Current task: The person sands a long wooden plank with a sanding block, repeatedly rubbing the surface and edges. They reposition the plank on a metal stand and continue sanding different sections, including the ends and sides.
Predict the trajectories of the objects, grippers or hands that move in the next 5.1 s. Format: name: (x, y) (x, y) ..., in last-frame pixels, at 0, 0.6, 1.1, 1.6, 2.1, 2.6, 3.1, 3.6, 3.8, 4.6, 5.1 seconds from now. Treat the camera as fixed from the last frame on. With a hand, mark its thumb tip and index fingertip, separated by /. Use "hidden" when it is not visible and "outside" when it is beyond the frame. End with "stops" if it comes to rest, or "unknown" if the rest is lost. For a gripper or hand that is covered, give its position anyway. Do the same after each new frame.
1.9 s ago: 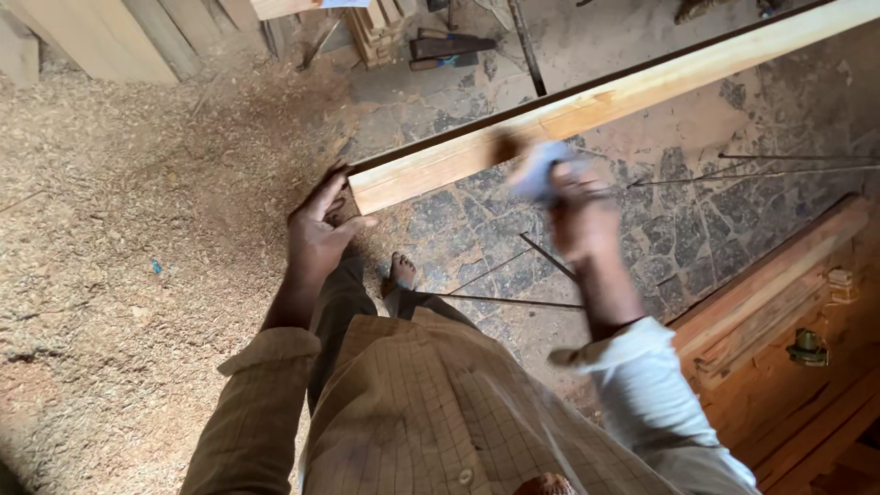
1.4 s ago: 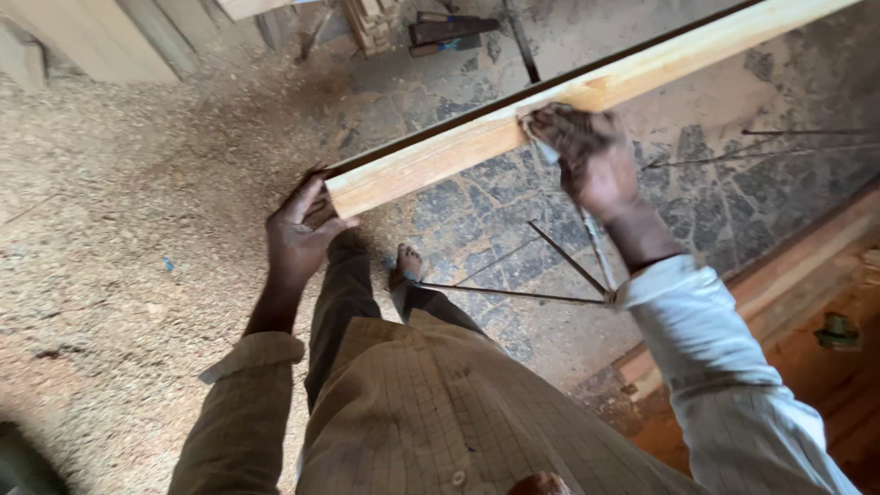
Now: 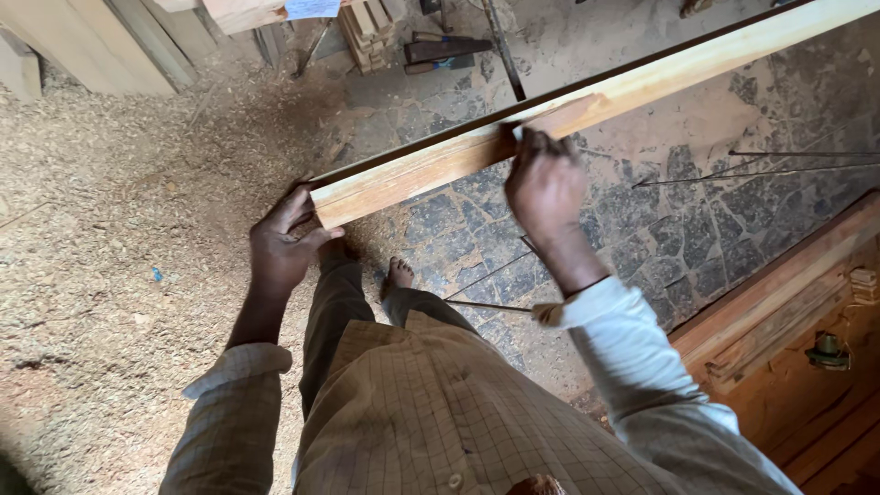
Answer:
small flat sanding block: (524, 136) (567, 140) (603, 111) (486, 156) (341, 207) (373, 215) (355, 213) (419, 184) (426, 196) (441, 180) (416, 189)
right hand: (530, 140)/(525, 134) (568, 132)/(573, 134) (602, 104)/(603, 111) (485, 148)/(490, 162) (336, 204)/(329, 198) (396, 221)/(372, 198) (375, 219)/(348, 192) (426, 192)/(409, 169) (446, 198)/(426, 176) (445, 186)/(434, 180) (434, 177)/(422, 182)

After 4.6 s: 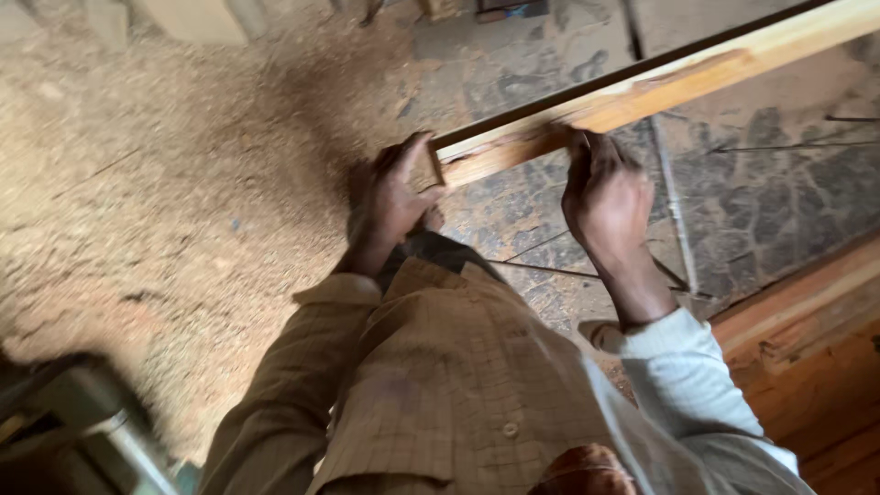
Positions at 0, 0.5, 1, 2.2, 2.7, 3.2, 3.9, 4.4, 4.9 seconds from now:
small flat sanding block: (575, 140) (536, 149) (718, 84) (520, 153) (732, 66) (519, 167) (606, 127) (596, 132) (471, 199)
right hand: (580, 147)/(565, 140) (558, 137)/(542, 142) (734, 83)/(729, 69) (534, 173)/(537, 160) (742, 55)/(738, 61) (528, 180)/(518, 198) (619, 128)/(616, 123) (607, 141)/(607, 134) (483, 209)/(479, 195)

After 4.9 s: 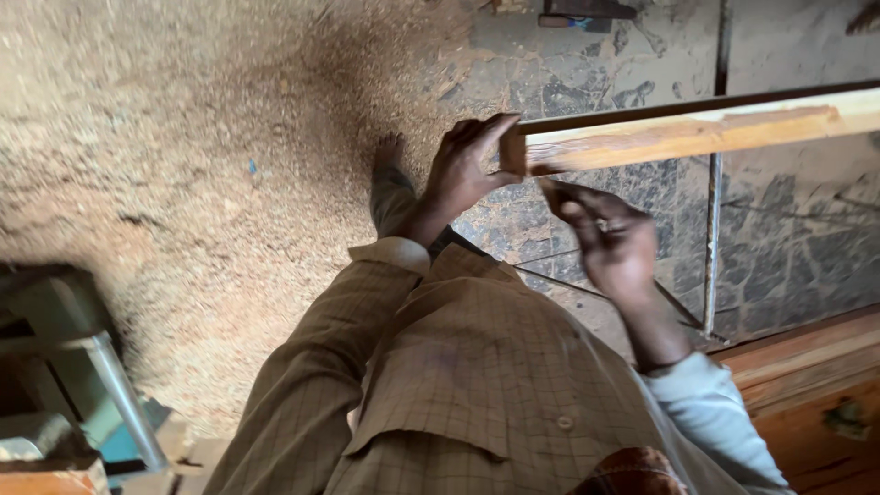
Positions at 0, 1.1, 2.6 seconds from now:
small flat sanding block: (553, 191) hidden (849, 128)
left hand: (522, 185)/(513, 114) (405, 250)/(390, 230) (433, 179)/(428, 142)
right hand: (565, 204)/(560, 189) (523, 213)/(525, 195) (866, 132)/(846, 125)

